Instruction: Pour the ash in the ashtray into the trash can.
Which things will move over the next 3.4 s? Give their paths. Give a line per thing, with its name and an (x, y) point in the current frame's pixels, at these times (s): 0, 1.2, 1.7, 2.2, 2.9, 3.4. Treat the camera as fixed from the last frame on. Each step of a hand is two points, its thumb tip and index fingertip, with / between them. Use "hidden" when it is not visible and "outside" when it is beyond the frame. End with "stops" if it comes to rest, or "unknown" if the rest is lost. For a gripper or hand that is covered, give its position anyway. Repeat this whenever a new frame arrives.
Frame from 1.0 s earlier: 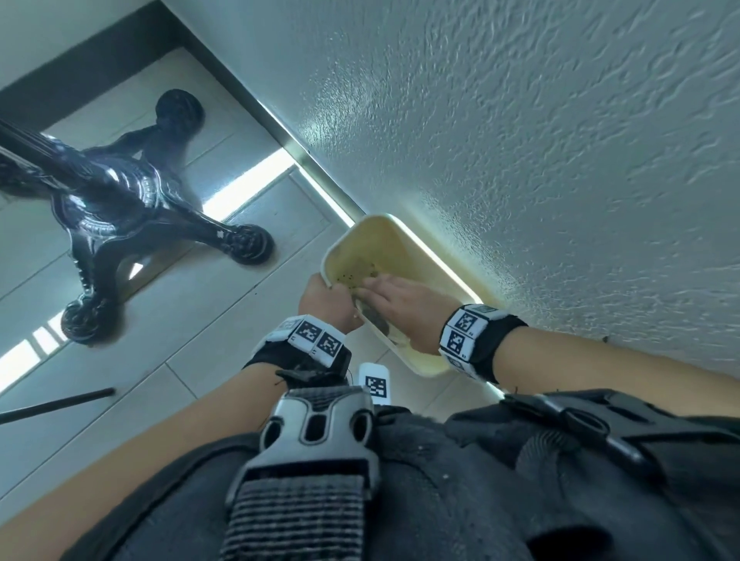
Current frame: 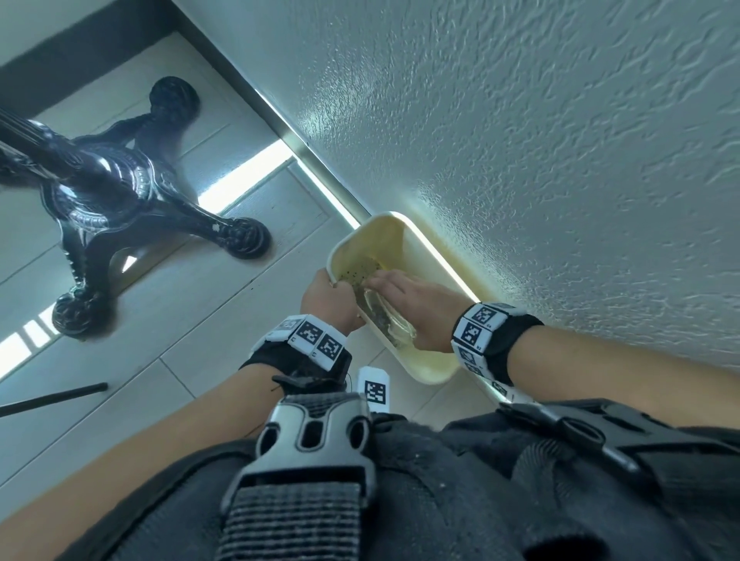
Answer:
clear glass ashtray: (390, 315) (397, 310) (401, 302) (396, 322) (418, 300) (402, 331)
right hand: (414, 328)/(369, 281) (420, 335)/(383, 278) (419, 329)/(380, 270) (424, 341)/(375, 288) (427, 335)/(411, 260) (428, 353)/(382, 297)

